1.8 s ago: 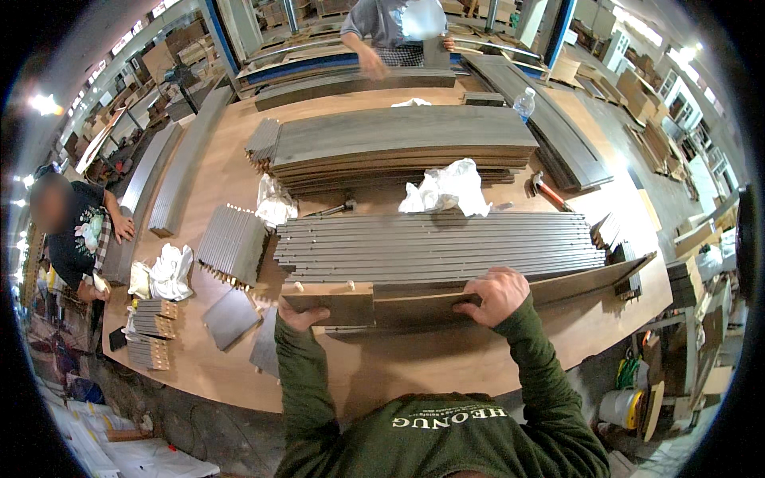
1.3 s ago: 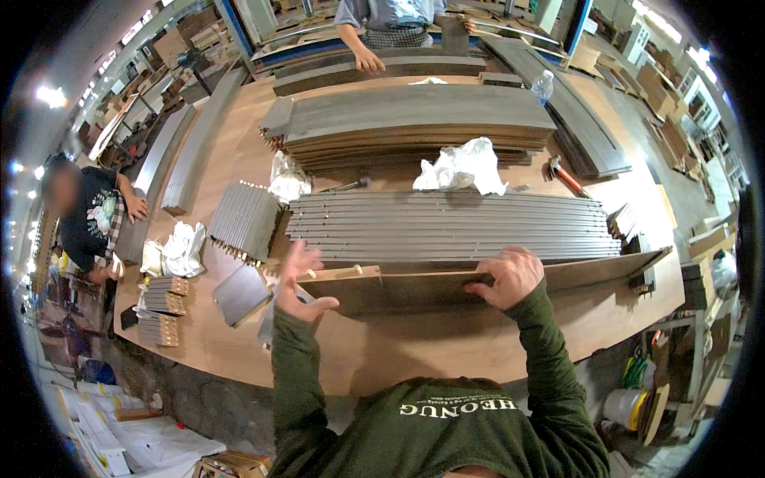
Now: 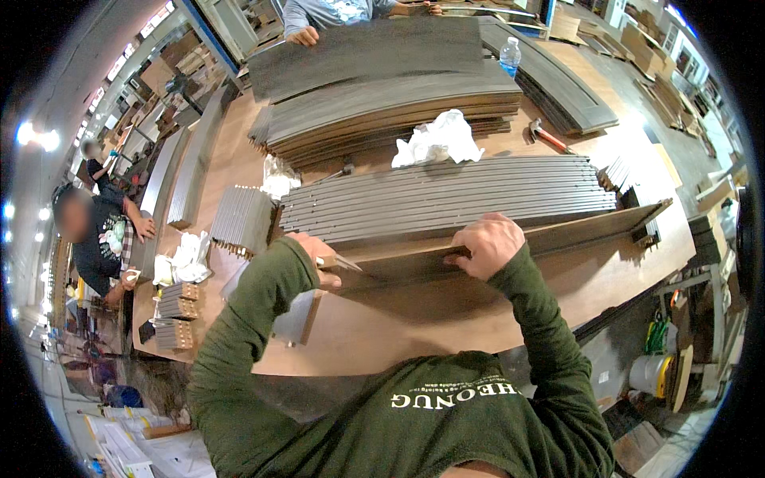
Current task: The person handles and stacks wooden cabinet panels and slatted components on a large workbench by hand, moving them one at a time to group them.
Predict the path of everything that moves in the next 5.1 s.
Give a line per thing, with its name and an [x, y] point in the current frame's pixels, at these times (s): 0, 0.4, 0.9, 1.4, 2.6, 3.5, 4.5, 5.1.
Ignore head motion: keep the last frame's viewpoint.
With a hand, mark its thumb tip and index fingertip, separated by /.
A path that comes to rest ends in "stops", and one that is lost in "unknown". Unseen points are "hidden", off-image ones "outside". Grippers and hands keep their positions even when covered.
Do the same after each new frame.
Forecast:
long grey cabinet door panel: [526, 243] [519, 245] [527, 232] [537, 260] [571, 256] [555, 218] [547, 225] [554, 214]
short grey rail with dowels: [335, 263] [320, 275] [345, 263] [336, 300] [391, 297] hidden hidden hidden
long narrow grey grooved stile: [442, 229] [442, 229] [442, 229] [442, 229] [500, 247] [540, 144] [540, 168] [519, 171]
left hand: [339, 288]/[329, 272] [330, 287]/[327, 277] [357, 276]/[341, 266] [315, 161]/[308, 145] [381, 282]/[404, 244] [383, 195]/[392, 136] [383, 215]/[403, 167] [368, 229]/[370, 178]
right hand: [453, 257]/[463, 247] [456, 264]/[458, 256] [460, 250]/[469, 242] [473, 294]/[475, 282] [461, 298]/[464, 285] [498, 227]/[510, 203] [475, 231]/[494, 198] [664, 175]/[648, 167]

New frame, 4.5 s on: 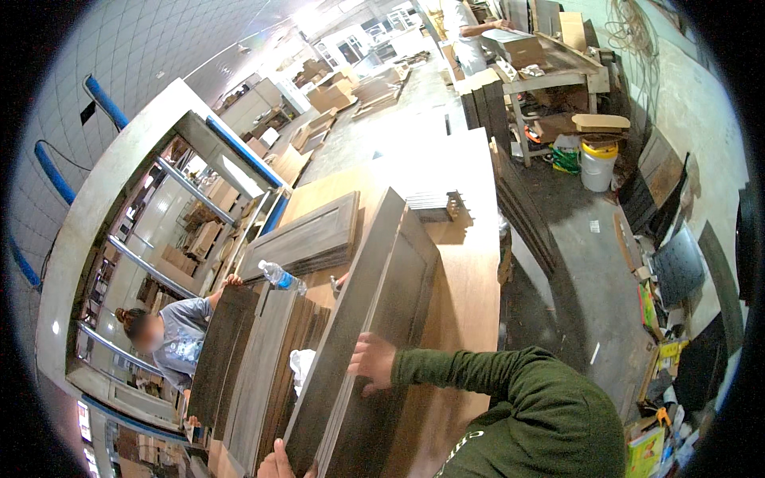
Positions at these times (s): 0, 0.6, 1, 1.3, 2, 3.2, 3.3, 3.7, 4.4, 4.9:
long grey cabinet door panel: [392, 332] [366, 344] [369, 338] [378, 335] [376, 351] [363, 421] [354, 434] [354, 434] [351, 434] [354, 444]
long narrow grey grooved stile: [349, 317] [341, 333] [346, 324] [360, 309] [341, 343] [304, 459] [308, 461] [314, 460] [311, 446] [315, 455]
left hand: [309, 461]/[280, 441] [310, 474]/[278, 458] [315, 471]/[282, 455] outside/[296, 459] outside/[297, 467] outside outside outside outside outside/[193, 476]
right hand: [372, 394]/[352, 372] [388, 184]/[385, 191] [385, 199]/[380, 201] [390, 199]/[389, 194] [320, 149]/[319, 141] [315, 462]/[302, 444] [317, 464]/[303, 447] [332, 455]/[312, 438] [331, 453]/[306, 446] [332, 460]/[312, 456]

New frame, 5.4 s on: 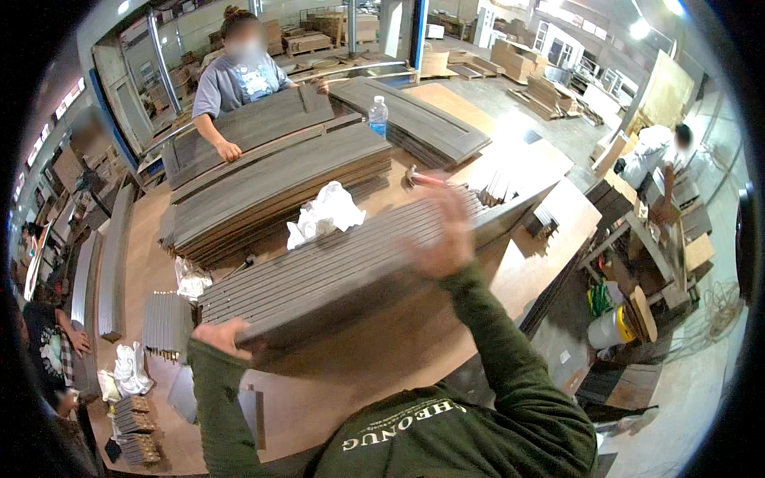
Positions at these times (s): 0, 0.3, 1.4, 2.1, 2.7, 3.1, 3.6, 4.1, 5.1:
long grey cabinet door panel: [400, 281] [424, 331] [463, 302] [445, 289] [387, 305] [334, 309] [381, 324] [374, 330] [415, 309]
short grey rail with dowels: [257, 347] [281, 370] [266, 347] [278, 356] [258, 357] [213, 345] [244, 372] [236, 378] hidden
long narrow grey grooved stile: [394, 269] [442, 364] [479, 357] hidden hidden hidden hidden hidden hidden
left hand: [253, 354]/[245, 327] [328, 417]/[316, 398] [390, 311]/[367, 267] [425, 301]/[421, 271] [276, 388]/[235, 379] [251, 357]/[223, 331] [264, 378]/[241, 364] [191, 417]/[176, 367] [335, 337]/[284, 297]
right hand: [401, 238]/[421, 192] [530, 304]/[518, 295] [504, 326]/[495, 339] [479, 271]/[480, 232] [409, 304]/[404, 273] [466, 269]/[462, 243] [414, 308]/[407, 292] [415, 312]/[415, 286] [409, 310]/[414, 276]

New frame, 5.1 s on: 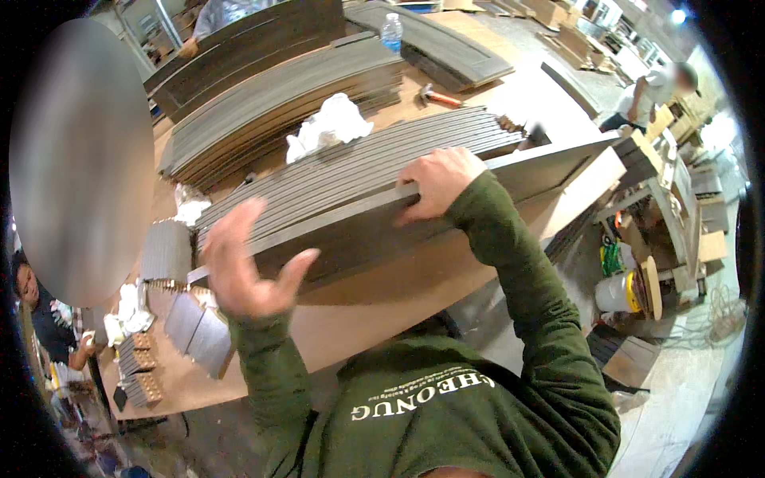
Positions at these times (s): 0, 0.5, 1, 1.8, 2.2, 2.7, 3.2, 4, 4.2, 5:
long grey cabinet door panel: [412, 225] [473, 212] [509, 257] [470, 297] [481, 298] [482, 297] [479, 294] [499, 288] [535, 276] [589, 232]
short grey rail with dowels: hidden hidden hidden [323, 357] [342, 352] [342, 353] [343, 349] [369, 326] hidden hidden
long narrow grey grooved stile: hidden hidden hidden [484, 343] [494, 342] [497, 340] [492, 341] [501, 334] [528, 328] hidden
left hand: [314, 251]/[253, 204] [364, 249]/[322, 228] [328, 322]/[327, 288] [323, 372]/[284, 369] [336, 362]/[300, 364] [360, 322]/[337, 308] [316, 324]/[325, 335] [366, 282]/[334, 262] [458, 284]/[455, 232] [597, 219]/[603, 203]
right hand: [405, 225]/[414, 187] [529, 111]/[532, 123] [596, 228]/[575, 212] [568, 280]/[555, 276] [580, 284]/[568, 278] [584, 285]/[574, 278] [582, 283]/[571, 277] [537, 300]/[520, 302] [563, 304]/[543, 301] [577, 241]/[560, 250]

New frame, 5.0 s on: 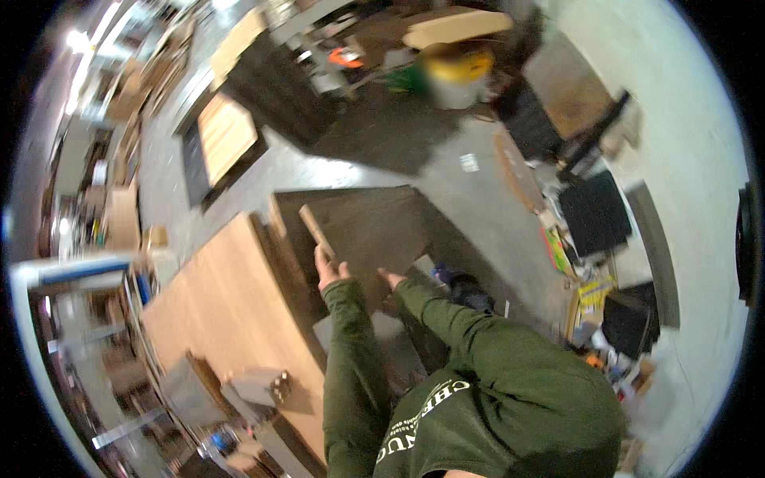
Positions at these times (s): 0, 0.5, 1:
long grey cabinet door panel: [365, 245] [351, 237] [351, 237]
left hand: [342, 261]/[316, 246] [357, 387]/[364, 394] [364, 446]/[359, 444]
right hand: [377, 269]/[388, 275] [340, 344]/[348, 347] [287, 402]/[269, 381]

